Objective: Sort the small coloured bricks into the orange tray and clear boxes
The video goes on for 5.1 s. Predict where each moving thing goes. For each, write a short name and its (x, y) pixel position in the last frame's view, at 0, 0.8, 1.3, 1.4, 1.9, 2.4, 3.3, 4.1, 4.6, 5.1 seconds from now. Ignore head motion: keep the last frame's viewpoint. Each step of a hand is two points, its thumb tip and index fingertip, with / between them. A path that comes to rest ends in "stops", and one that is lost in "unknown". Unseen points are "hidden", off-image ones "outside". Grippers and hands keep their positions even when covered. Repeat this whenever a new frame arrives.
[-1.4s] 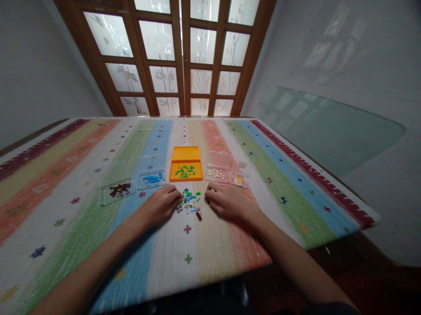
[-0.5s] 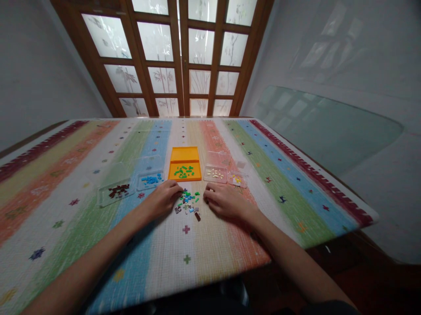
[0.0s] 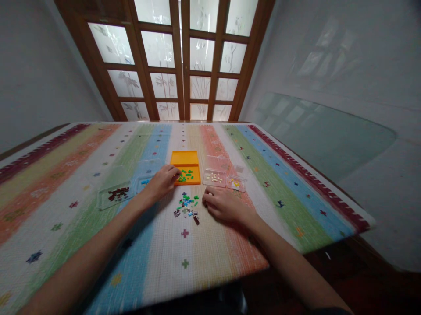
small brown brick: (178, 213) (178, 213) (177, 213) (176, 213) (175, 215) (161, 215) (148, 212) (116, 185) hidden hidden
left hand: (177, 176)/(181, 178) (180, 217)/(181, 213) (175, 215)/(180, 217) (174, 215)/(178, 219) (169, 218)/(178, 221) (156, 216)/(161, 219) (144, 215)/(145, 221) (115, 185)/(117, 184) (174, 210)/(182, 207) (184, 204)/(186, 207)

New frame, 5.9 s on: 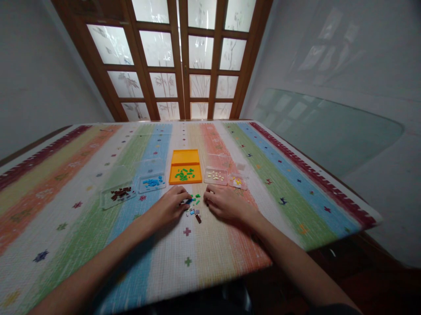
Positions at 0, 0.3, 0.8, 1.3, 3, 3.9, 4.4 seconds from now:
small blue brick: (189, 200) (189, 200) (189, 200) hidden (193, 201) (198, 196) (190, 183)
left hand: (188, 204)/(191, 203) (188, 203)/(193, 200) (187, 202)/(193, 201) (188, 203)/(195, 207) (193, 203)/(195, 210) (190, 203)/(196, 206) (185, 193)/(188, 194)

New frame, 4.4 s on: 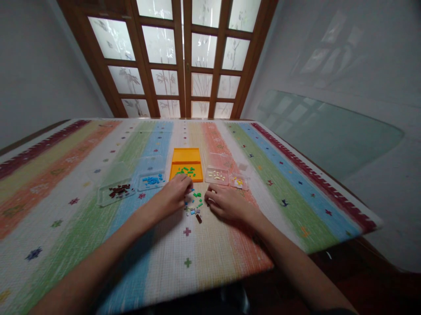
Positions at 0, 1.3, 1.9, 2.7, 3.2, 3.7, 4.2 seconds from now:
small blue brick: (191, 182) (147, 175) hidden hidden hidden hidden hidden
small green brick: (199, 195) (199, 195) (199, 195) (197, 194) (191, 169) hidden hidden
left hand: (185, 192)/(189, 193) (145, 174)/(152, 174) (162, 187)/(167, 194) (167, 195)/(160, 209) (169, 197)/(162, 210) stops
right hand: (210, 203)/(207, 204) (211, 203)/(208, 205) (201, 197)/(198, 197) (201, 197)/(199, 199) (192, 172)/(189, 173) (191, 196)/(189, 196) (192, 194)/(189, 194)

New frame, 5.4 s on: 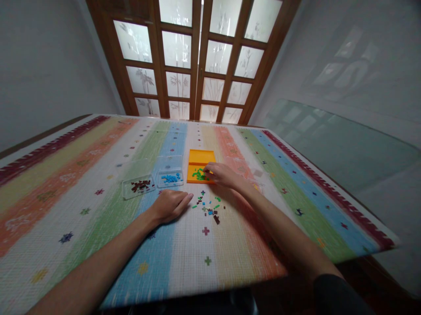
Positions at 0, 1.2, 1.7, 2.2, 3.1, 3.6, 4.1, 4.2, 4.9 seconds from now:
small green brick: (218, 199) (218, 199) (218, 199) (216, 199) (208, 170) (206, 173) hidden hidden hidden
left hand: (191, 197)/(183, 209) (192, 199)/(187, 205) (192, 200)/(188, 205) (191, 199)/(186, 206) (192, 199)/(186, 206) (192, 199)/(187, 206) (191, 199)/(192, 199) stops
right hand: (206, 174)/(204, 176) (210, 176)/(208, 178) (217, 198)/(215, 196) (217, 199)/(217, 203) (210, 173)/(208, 175) (212, 175)/(206, 177) (220, 194)/(216, 194) (221, 204)/(219, 203) (221, 215)/(223, 209)

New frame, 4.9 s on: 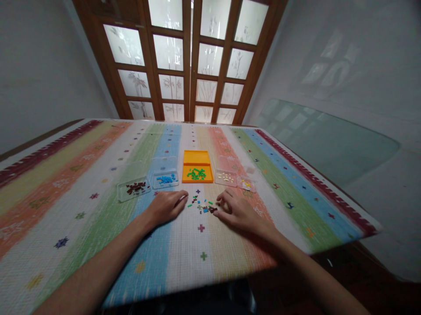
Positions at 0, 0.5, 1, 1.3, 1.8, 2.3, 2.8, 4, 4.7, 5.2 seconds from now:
long brown brick: (212, 211) (212, 210) (213, 211) (213, 209) (168, 181) hidden hidden hidden hidden hidden
small brown brick: (193, 201) hidden hidden hidden hidden hidden hidden (196, 198) (196, 197) (162, 181)
left hand: (186, 199)/(187, 200) (189, 204)/(194, 202) (189, 204)/(194, 202) (189, 203)/(193, 201) (186, 203)/(188, 203) (186, 204)/(193, 199) (187, 201)/(191, 203) (196, 201)/(198, 202) (195, 200)/(196, 203) (162, 182)/(163, 184)
right hand: (216, 212)/(218, 206) (215, 214)/(210, 212) (217, 212)/(213, 215) (218, 212)/(214, 212) (171, 185)/(169, 185) unknown

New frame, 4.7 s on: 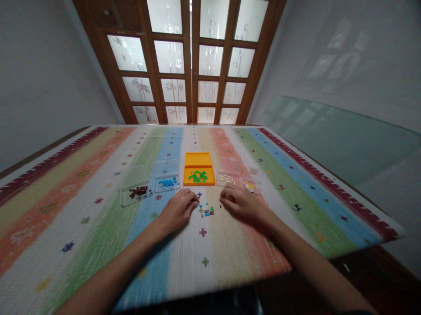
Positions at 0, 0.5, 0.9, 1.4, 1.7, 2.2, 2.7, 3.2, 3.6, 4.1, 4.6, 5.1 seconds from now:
small brown brick: (197, 200) (163, 185) (134, 186) hidden hidden hidden hidden hidden hidden hidden hidden hidden
small brown brick: (197, 199) (197, 199) (197, 199) (197, 199) (197, 199) (199, 198) (165, 180) (134, 185) hidden hidden hidden hidden
small blue brick: (207, 204) (207, 204) (207, 204) (207, 204) (207, 204) (207, 204) (207, 204) (207, 204) (207, 204) (207, 203) (202, 192) (169, 178)
left hand: (197, 203)/(197, 206) (163, 186)/(164, 188) (133, 187)/(133, 189) (141, 186)/(145, 184) (187, 195)/(192, 195) (199, 199)/(199, 202) (164, 184)/(166, 184) (136, 189)/(139, 185) (190, 202)/(197, 201) (200, 205)/(206, 211) (197, 196)/(199, 200) (165, 181)/(171, 182)

